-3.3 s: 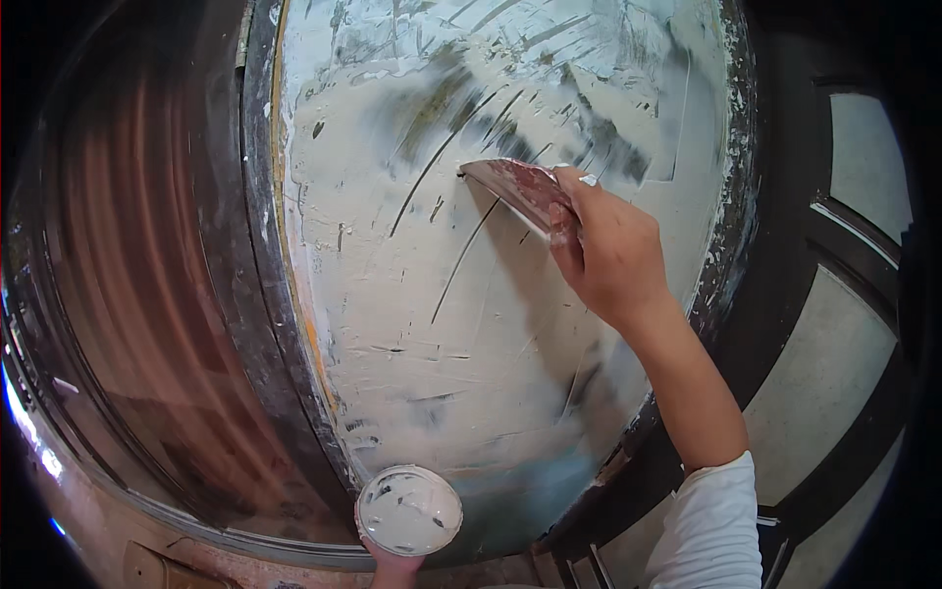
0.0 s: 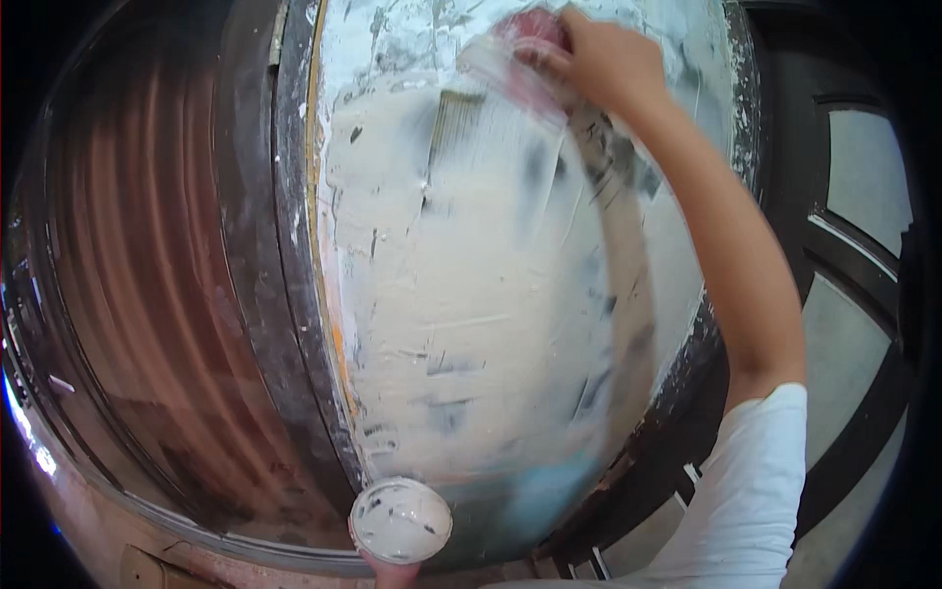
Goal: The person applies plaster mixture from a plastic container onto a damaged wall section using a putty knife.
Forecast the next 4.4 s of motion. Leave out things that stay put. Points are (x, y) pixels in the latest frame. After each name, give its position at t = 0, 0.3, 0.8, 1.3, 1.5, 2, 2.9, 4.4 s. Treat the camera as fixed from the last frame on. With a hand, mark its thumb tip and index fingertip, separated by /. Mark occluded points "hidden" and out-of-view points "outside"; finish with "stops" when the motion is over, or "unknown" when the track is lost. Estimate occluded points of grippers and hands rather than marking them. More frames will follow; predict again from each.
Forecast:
red putty knife: (524, 62) (520, 102) (515, 52) (397, 232) (433, 67) (414, 118) (460, 410) (612, 45)
round plastic plaster container: hidden (399, 526) (402, 531) (405, 536) (402, 538) (401, 541) (413, 556) (415, 533)
right hand: (526, 57)/(574, 44) (520, 96)/(563, 77) (510, 48)/(555, 38) (396, 225)/(428, 181) (441, 57)/(482, 35) (429, 90)/(469, 64) (488, 396)/(500, 377) (632, 12)/(644, 14)

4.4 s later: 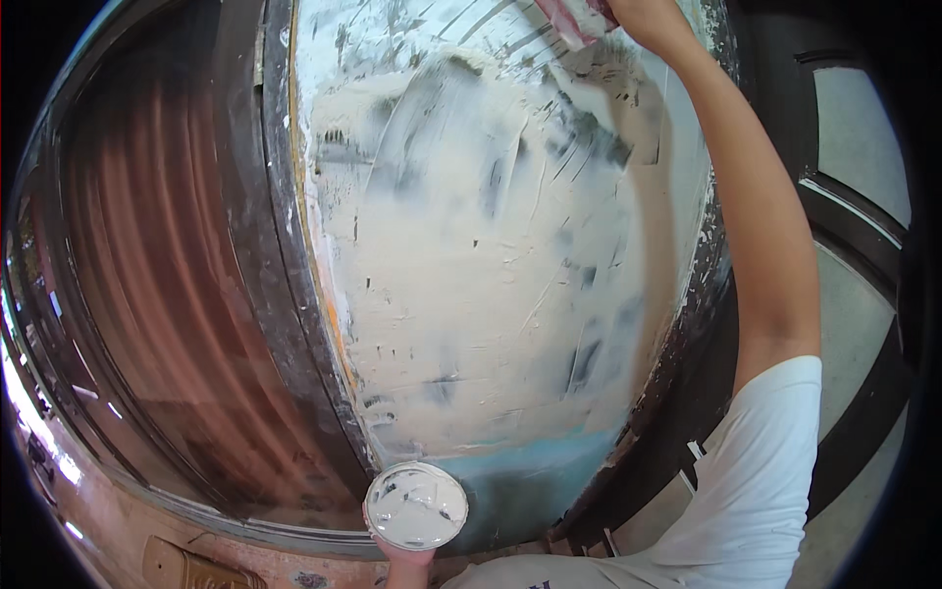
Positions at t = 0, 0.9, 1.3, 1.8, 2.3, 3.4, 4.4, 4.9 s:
red putty knife: (574, 18) (597, 86) (590, 77) (687, 166) (612, 427) (514, 521) (584, 578) (603, 580)
round plastic plaster container: (415, 507) (429, 491) (426, 494) (440, 513) (483, 540) outside outside outside
left hand: (367, 505)/(396, 478) (377, 490)/(409, 463) (378, 500)/(399, 472) (387, 515)/(413, 488) (427, 541)/(458, 511) outside/(418, 575) outside outside/(491, 582)
right hand: outside (607, 66)/(627, 53) (598, 64)/(620, 50) (704, 170)/(705, 153) (610, 423)/(599, 436) (546, 515)/(540, 504) (610, 564)/(603, 546) (629, 566)/(622, 550)

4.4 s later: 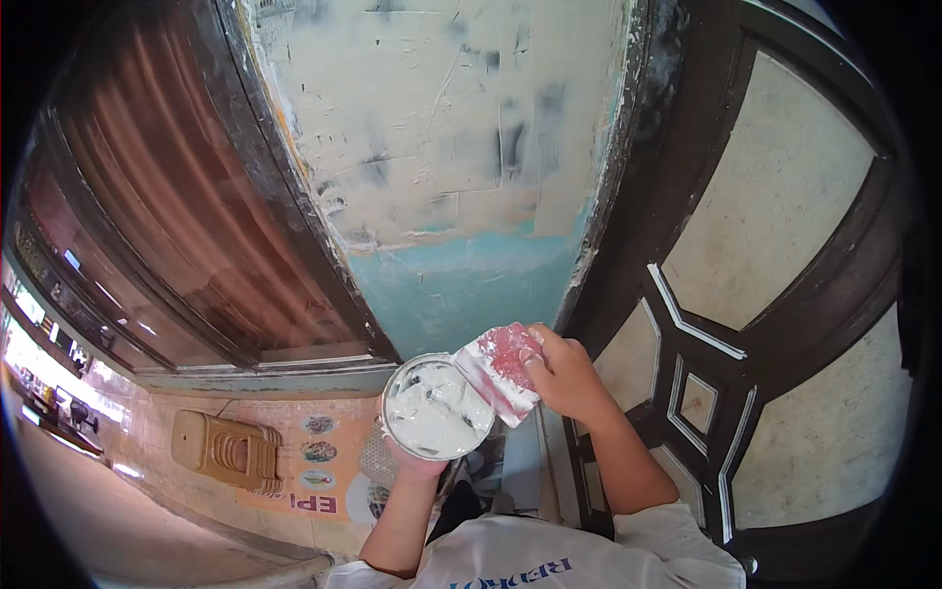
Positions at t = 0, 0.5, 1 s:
red putty knife: (502, 368) (518, 372) (457, 365)
round plastic plaster container: (437, 408) (441, 404) (401, 402)
left hand: (385, 401)/(416, 373) (384, 394)/(422, 367) (352, 384)/(390, 365)
right hand: (529, 357)/(524, 335) (545, 360)/(542, 342) (486, 359)/(487, 335)

